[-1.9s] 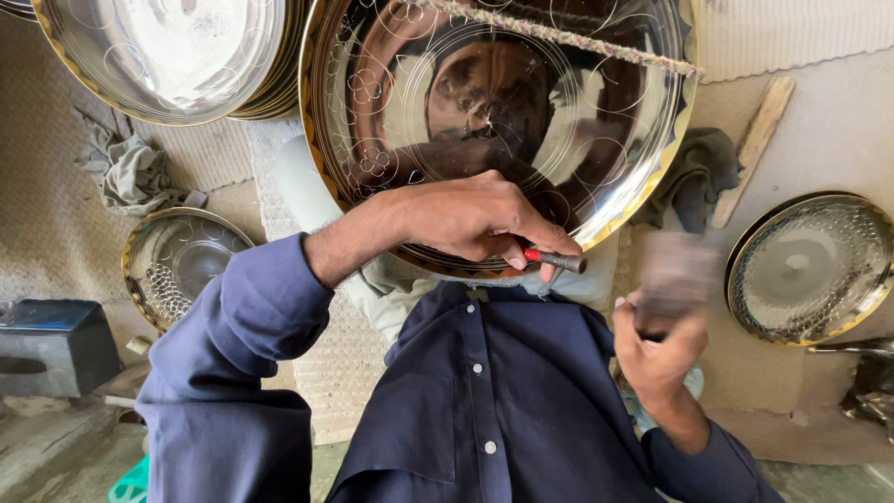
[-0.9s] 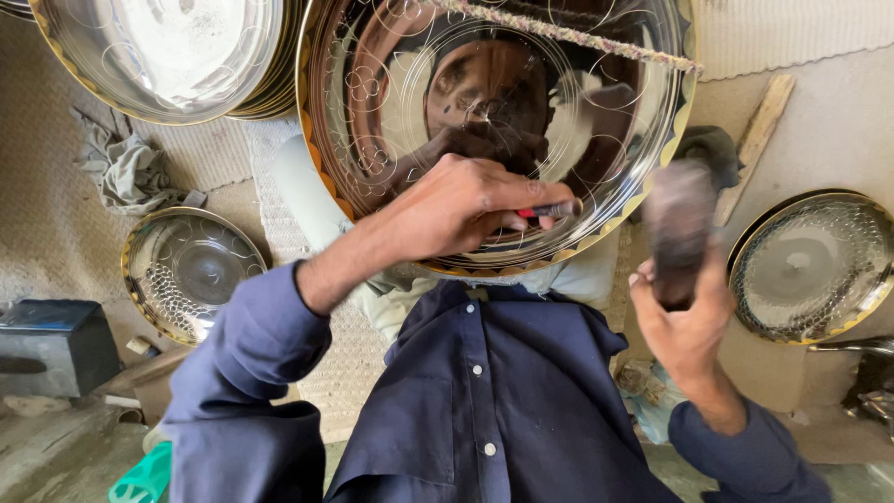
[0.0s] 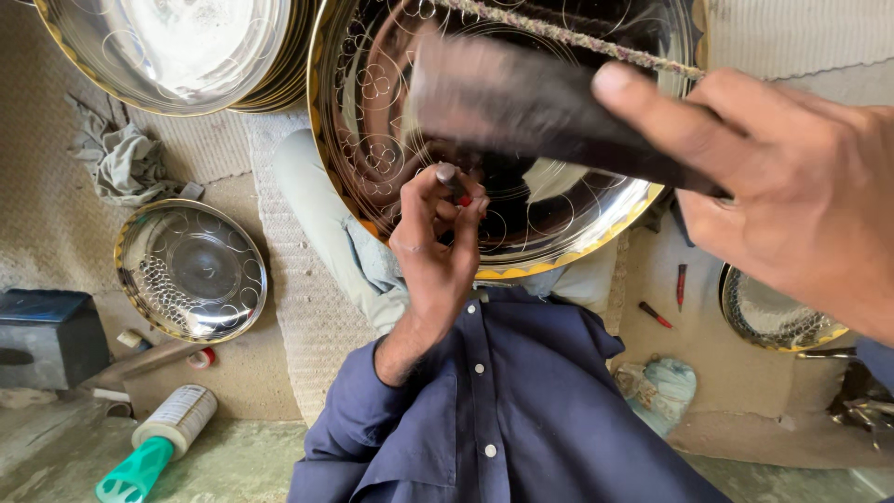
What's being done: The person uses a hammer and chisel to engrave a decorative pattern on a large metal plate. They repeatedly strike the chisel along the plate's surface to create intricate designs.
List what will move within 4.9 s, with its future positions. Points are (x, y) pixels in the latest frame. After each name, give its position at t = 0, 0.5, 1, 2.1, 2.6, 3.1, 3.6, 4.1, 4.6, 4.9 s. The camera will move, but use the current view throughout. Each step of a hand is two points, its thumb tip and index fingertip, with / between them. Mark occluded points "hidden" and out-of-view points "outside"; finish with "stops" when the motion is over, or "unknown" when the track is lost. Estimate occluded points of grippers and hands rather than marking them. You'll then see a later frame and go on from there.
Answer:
small red and steel chisel: (455, 189) (449, 190) (478, 192) (555, 214) (494, 187) (507, 188) (553, 202) (567, 225) (571, 275) (581, 257)
dark wooden mallet bar: (580, 119) (582, 119) (587, 154) (649, 221) (656, 191) (618, 139) (817, 179) (653, 239) (691, 318) (678, 296)
left hand: (476, 198)/(447, 167) (478, 197)/(440, 173) (494, 197)/(467, 166) (520, 223)/(579, 190) (506, 205)/(486, 151) (515, 206)/(508, 160) (529, 219)/(563, 165) (542, 237)/(599, 196) (532, 269)/(610, 273) (553, 250)/(630, 254)
right hand: (699, 176)/(596, 86) (708, 151)/(612, 70) (723, 184)/(596, 124) (669, 269)/(691, 208) (689, 235)/(704, 175) (706, 202)/(654, 111) (724, 252)/(814, 169) (678, 289)/(698, 226) (642, 315)/(687, 307) (640, 322)/(717, 305)

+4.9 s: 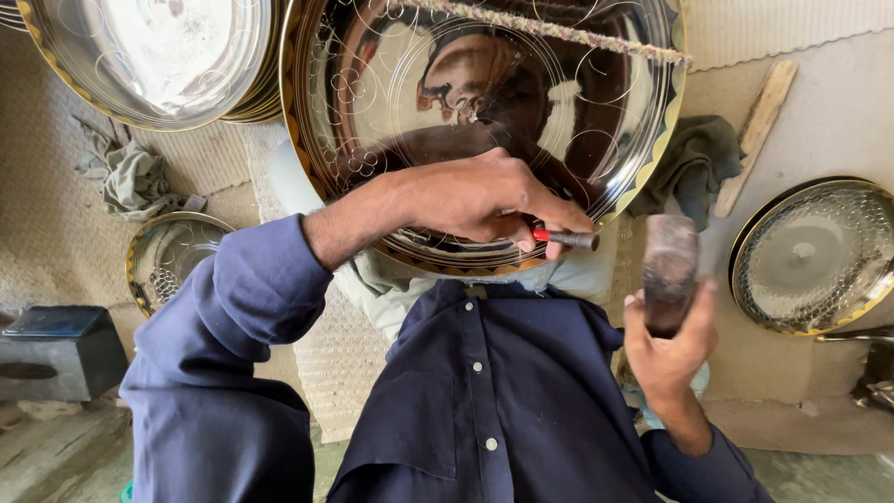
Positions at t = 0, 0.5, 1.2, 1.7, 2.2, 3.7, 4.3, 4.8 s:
small red and steel chisel: (559, 238) (553, 238) (533, 219) (540, 233) (535, 234) hidden (437, 193) (457, 188)
dark wooden mallet bar: (669, 275) (629, 273) (637, 248) (628, 277) (680, 273) (760, 181) (727, 196) (749, 143)
left hand: (532, 233)/(606, 231) (529, 248)/(598, 229) (512, 236)/(562, 203) (516, 242)/(579, 227) (510, 237)/(572, 225) outside/(352, 489) (458, 220)/(438, 170) (471, 210)/(452, 160)
right hand: (633, 305)/(707, 282) (627, 299)/(662, 274) (627, 293)/(675, 256) (613, 303)/(669, 281) (628, 289)/(707, 262) (639, 212)/(701, 177) (630, 256)/(682, 226) (666, 245)/(760, 165)

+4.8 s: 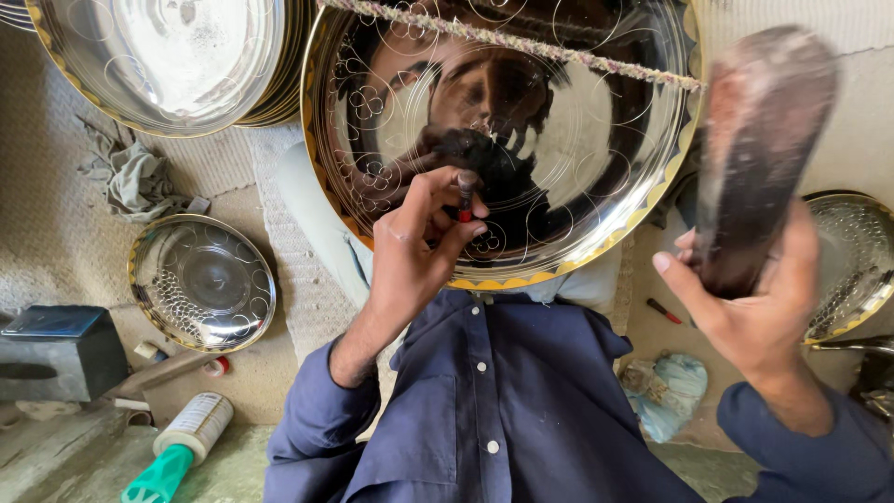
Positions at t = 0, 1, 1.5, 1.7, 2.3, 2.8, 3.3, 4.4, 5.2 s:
small red and steel chisel: (465, 203) (486, 199) (528, 237) (531, 258) (490, 203) (469, 199) (433, 200) (527, 238) (506, 216)
dark wooden mallet bar: (754, 165) (612, 173) (624, 260) (620, 282) (680, 206) (582, 165) (542, 112) (666, 249) (713, 200)
left hand: (478, 224)/(461, 176) (489, 230)/(491, 170) (508, 249)/(558, 214) (502, 264)/(563, 244) (481, 231)/(498, 171) (466, 221)/(472, 166) (452, 215)/(423, 178) (496, 251)/(551, 220) (493, 241)/(522, 188)
right hand: (670, 261)/(764, 187) (661, 248)/(648, 147) (629, 317)/(670, 251) (609, 321)/(657, 280) (661, 268)/(729, 202) (656, 226)/(608, 140) (637, 183)/(566, 91) (619, 314)/(665, 250) (645, 285)/(721, 204)

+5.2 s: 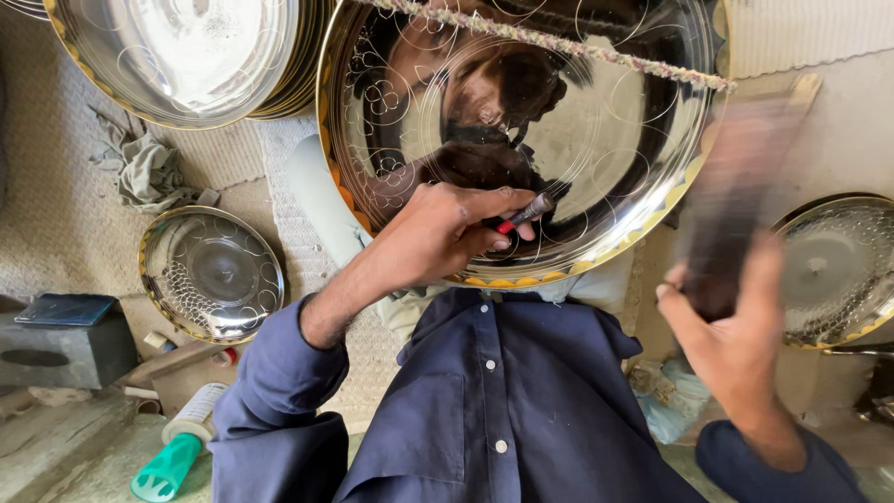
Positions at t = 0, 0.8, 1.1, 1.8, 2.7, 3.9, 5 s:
small red and steel chisel: (518, 218) (460, 199) (496, 195) (488, 199) (463, 203) (549, 243) (455, 212)
dark wooden mallet bar: (733, 207) (569, 138) (623, 165) (605, 169) (684, 68) (644, 260) (559, 159)
left hand: (504, 243)/(536, 190) (473, 219)/(455, 175) (498, 228)/(493, 174) (493, 226)/(491, 166) (482, 221)/(451, 184) (516, 253)/(575, 222) (473, 221)/(439, 189)
right hand: (659, 292)/(742, 212) (658, 203)/(606, 126) (651, 236)/(652, 143) (678, 227)/(649, 130) (667, 170)/(634, 63) (652, 315)/(683, 245) (653, 179)/(548, 116)

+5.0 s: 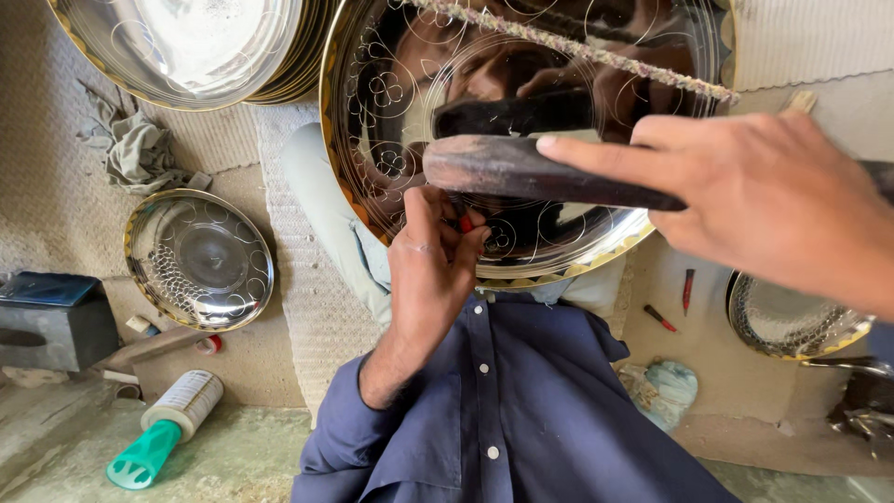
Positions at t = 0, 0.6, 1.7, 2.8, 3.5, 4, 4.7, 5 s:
small red and steel chisel: (462, 218) (456, 219) (553, 234) (577, 270) (566, 296) (561, 304) (573, 280) (576, 273)
dark wooden mallet bar: (573, 170) (578, 66) (656, 242) (787, 407) (687, 352) (710, 368) (662, 330) (726, 327)
left hand: (480, 227)/(447, 193) (483, 228)/(440, 205) (531, 258)/(575, 201) (549, 280)/(619, 257) (527, 295)/(596, 295) (536, 315)/(598, 315) (541, 286)/(612, 277) (547, 284)/(616, 265)
right hand: (665, 195)/(565, 127) (666, 160)/(604, 43) (693, 303)/(706, 215) (706, 376)/(833, 384) (645, 354)/(704, 349) (650, 359)/(724, 356) (648, 349)/(693, 341) (645, 346)/(701, 326)

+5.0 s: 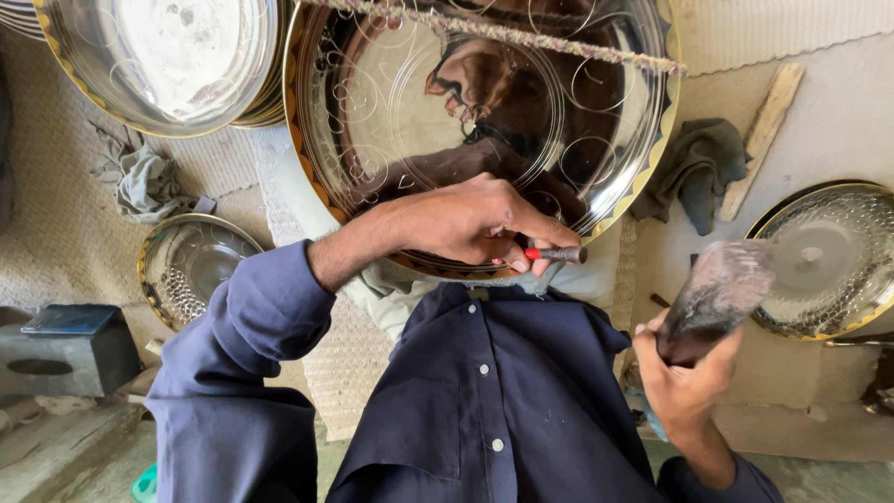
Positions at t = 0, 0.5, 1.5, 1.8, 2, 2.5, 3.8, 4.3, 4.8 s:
small red and steel chisel: (549, 253) (477, 191) (538, 221) (490, 191) (481, 190) (530, 197) (564, 258) (557, 232) (480, 187)
dark wooden mallet bar: (712, 300) (644, 192) (625, 217) (640, 171) (730, 85) (647, 168) (781, 319) (697, 259) (645, 192)
left hand: (523, 266)/(585, 240) (494, 216)/(472, 166) (528, 242)/(557, 188) (504, 215)/(488, 166) (501, 211)/(474, 164) (524, 224)/(538, 168) (533, 262)/(591, 247) (537, 244)/(586, 210) (500, 208)/(479, 156)
right hand: (636, 327)/(687, 301) (669, 245)/(699, 185) (672, 278)/(677, 188) (696, 234)/(689, 155) (701, 185)/(764, 73) (690, 245)/(679, 142) (676, 317)/(744, 305) (685, 292)/(775, 253) (675, 245)/(687, 176)

